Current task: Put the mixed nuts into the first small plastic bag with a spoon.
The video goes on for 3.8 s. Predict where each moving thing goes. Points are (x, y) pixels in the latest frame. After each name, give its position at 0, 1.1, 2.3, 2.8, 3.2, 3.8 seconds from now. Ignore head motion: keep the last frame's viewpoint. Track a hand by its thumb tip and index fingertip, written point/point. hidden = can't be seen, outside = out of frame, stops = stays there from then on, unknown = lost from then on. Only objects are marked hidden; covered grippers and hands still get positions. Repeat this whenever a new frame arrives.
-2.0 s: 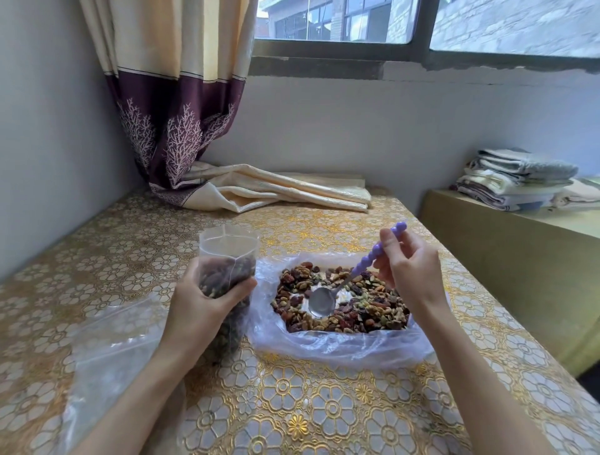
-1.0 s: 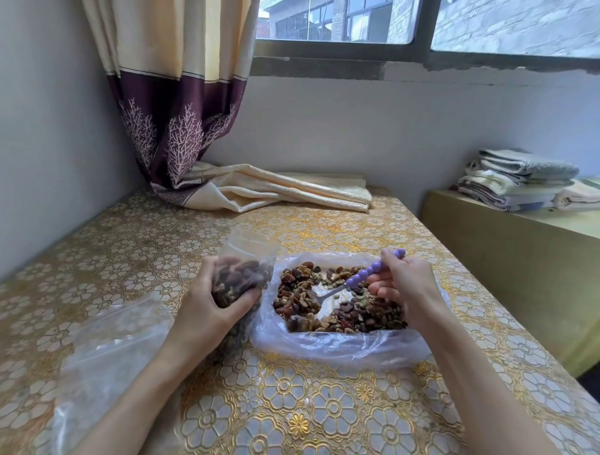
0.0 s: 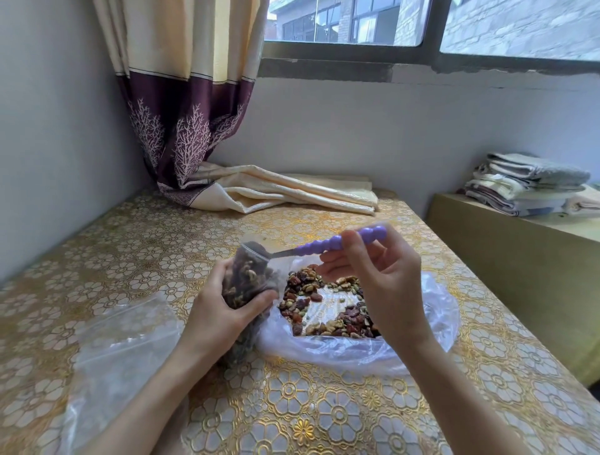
metal spoon with purple handle: (314, 248) (404, 264) (360, 238) (333, 233) (364, 251) (385, 298)
small clear zip bag: (246, 296) (239, 294) (263, 293) (250, 296) (237, 301) (234, 303)
left hand: (277, 299)/(254, 267) (263, 288)/(246, 264) (282, 316)/(266, 260) (275, 300)/(254, 257) (265, 290)/(245, 266) (259, 305)/(245, 264)
right hand: (347, 231)/(335, 241) (434, 231)/(419, 249) (404, 215)/(380, 233) (375, 222)/(359, 224) (406, 233)/(389, 242) (420, 270)/(420, 281)

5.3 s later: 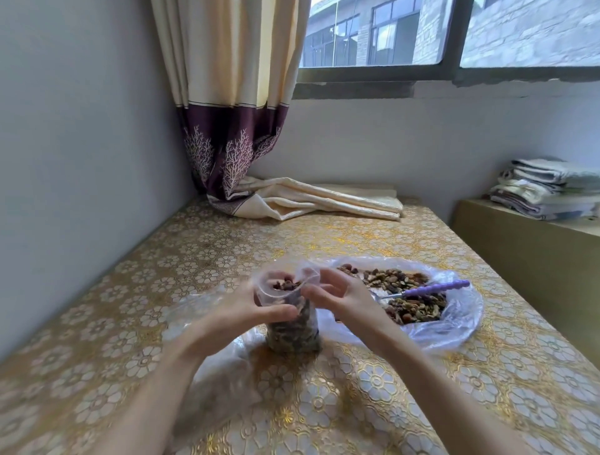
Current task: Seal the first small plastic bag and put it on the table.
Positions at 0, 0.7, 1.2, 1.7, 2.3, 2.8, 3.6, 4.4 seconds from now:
small clear zip bag: (292, 311) (289, 325) (288, 332) (286, 324) (286, 322) (287, 324) (290, 326) (290, 328)
left hand: (305, 319)/(300, 277) (297, 341)/(294, 289) (286, 290)/(294, 288) (257, 286)/(261, 280) (256, 284)/(261, 285) (265, 288)/(271, 285) (278, 288)/(277, 286) (295, 295)/(292, 294)
right hand: (300, 290)/(294, 274) (298, 311)/(294, 288) (311, 285)/(305, 284) (323, 286)/(312, 285) (322, 283)/(314, 289) (312, 288)/(310, 290) (302, 288)/(301, 290) (291, 293)/(293, 292)

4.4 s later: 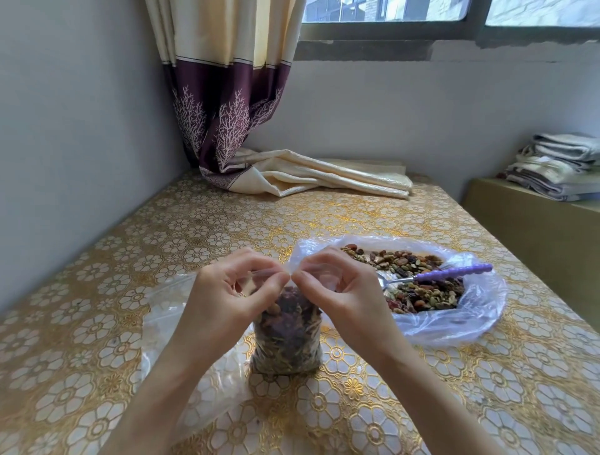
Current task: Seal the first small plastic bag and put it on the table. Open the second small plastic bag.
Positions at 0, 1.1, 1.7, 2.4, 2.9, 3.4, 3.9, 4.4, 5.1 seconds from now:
small clear zip bag: (287, 322) (288, 318) (272, 284) (388, 189) (419, 220) (429, 225) stops
small clear zip bag: (208, 380) (208, 380) (208, 380) (208, 380) (208, 380) (203, 352) (198, 359) (184, 251) (250, 254)
left hand: (294, 278)/(290, 277) (259, 270)/(252, 269) (273, 278)/(269, 263) (245, 288)/(251, 261) (251, 284)/(255, 264) (204, 271)/(208, 256) (220, 309)/(207, 279) (106, 233)/(106, 225) (271, 285)/(271, 271)
right hand: (289, 276)/(292, 275) (330, 268)/(327, 270) (283, 306)/(289, 271) (380, 200)/(401, 188) (416, 221)/(428, 225) (315, 238)/(315, 229) (225, 321)/(221, 296) (255, 280)/(252, 268) (270, 270)/(252, 278)

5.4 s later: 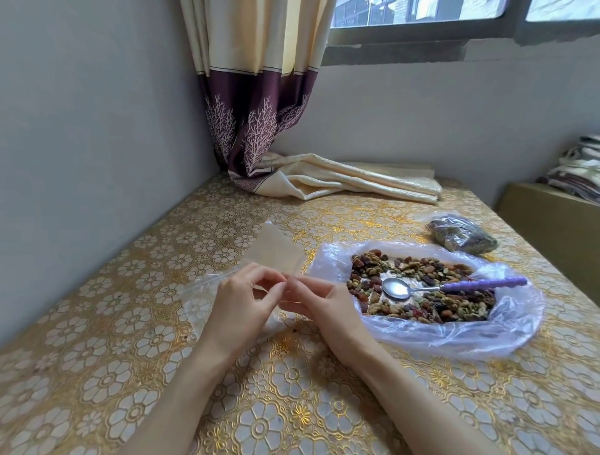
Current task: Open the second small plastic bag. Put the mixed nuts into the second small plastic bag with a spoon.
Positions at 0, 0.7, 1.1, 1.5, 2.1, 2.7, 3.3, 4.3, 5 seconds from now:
metal spoon with purple handle: (453, 286) (453, 286) (453, 286) (453, 286) (453, 286) (453, 286) (453, 286) (449, 287) (491, 257)
small clear zip bag: (272, 255) (281, 264) (270, 252) (271, 241) (264, 255) (286, 287) (287, 288) (293, 266) (294, 270)
left hand: (288, 283)/(290, 284) (281, 285)/(286, 286) (258, 264)/(265, 259) (277, 276)/(276, 274) (293, 283)/(290, 286) (321, 325)/(304, 248) (322, 309)/(301, 254) (324, 265)/(307, 239) (324, 276)/(308, 243)
right hand: (287, 280)/(275, 277) (281, 286)/(283, 295) (300, 281)/(303, 296) (313, 264)/(311, 291) (297, 281)/(285, 270) (286, 292)/(293, 287) (297, 268)/(298, 258) (468, 286)/(470, 280) (519, 229)/(518, 249)

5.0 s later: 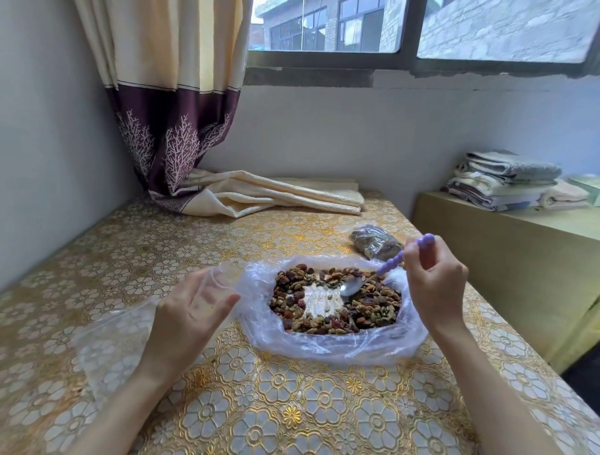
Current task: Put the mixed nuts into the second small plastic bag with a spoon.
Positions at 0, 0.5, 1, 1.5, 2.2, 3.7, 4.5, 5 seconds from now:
metal spoon with purple handle: (388, 265) (351, 272) (343, 275) (293, 283) (342, 258) (318, 267) (316, 263) (365, 275)
small clear zip bag: (212, 296) (212, 297) (223, 309) (229, 307) (222, 308) (228, 308) stops
left hand: (238, 300)/(224, 266) (241, 300)/(224, 264) (258, 319)/(240, 268) (261, 315)/(245, 278) (258, 307)/(234, 264) (260, 308)/(237, 268) (258, 302)/(237, 267) (258, 308)/(239, 263)
right hand: (409, 238)/(409, 256) (376, 256)/(366, 267) (378, 258)/(366, 269) (327, 262)/(314, 278) (378, 246)/(366, 251) (360, 250)/(344, 263) (356, 251)/(341, 254) (392, 245)/(374, 261)

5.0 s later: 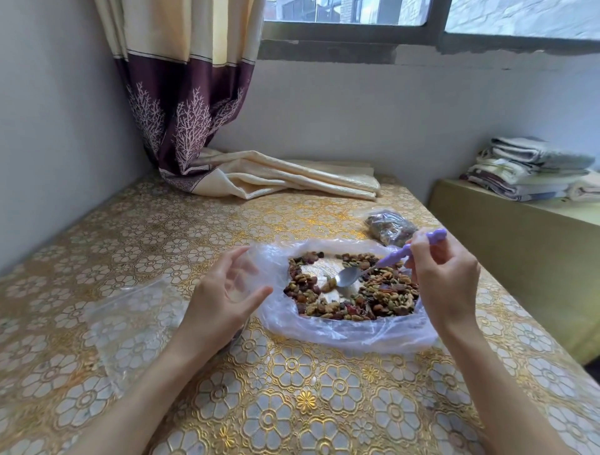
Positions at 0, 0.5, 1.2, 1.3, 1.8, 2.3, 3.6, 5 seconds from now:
metal spoon with purple handle: (390, 259) (349, 269) (356, 259) (351, 254) (309, 269) (349, 245) (355, 275) (379, 261)
left hand: (272, 290)/(254, 243) (283, 294)/(259, 241) (284, 296)/(257, 245) (284, 297)/(256, 246) (285, 296)/(265, 260) (280, 288)/(254, 244) (282, 298)/(255, 245) (281, 297)/(259, 252)
right hand: (417, 229)/(398, 245) (378, 250)/(365, 266) (389, 247)/(373, 255) (388, 241)/(371, 249) (334, 253)/(323, 258) (386, 237)/(372, 239) (388, 256)/(376, 266) (411, 238)/(396, 249)

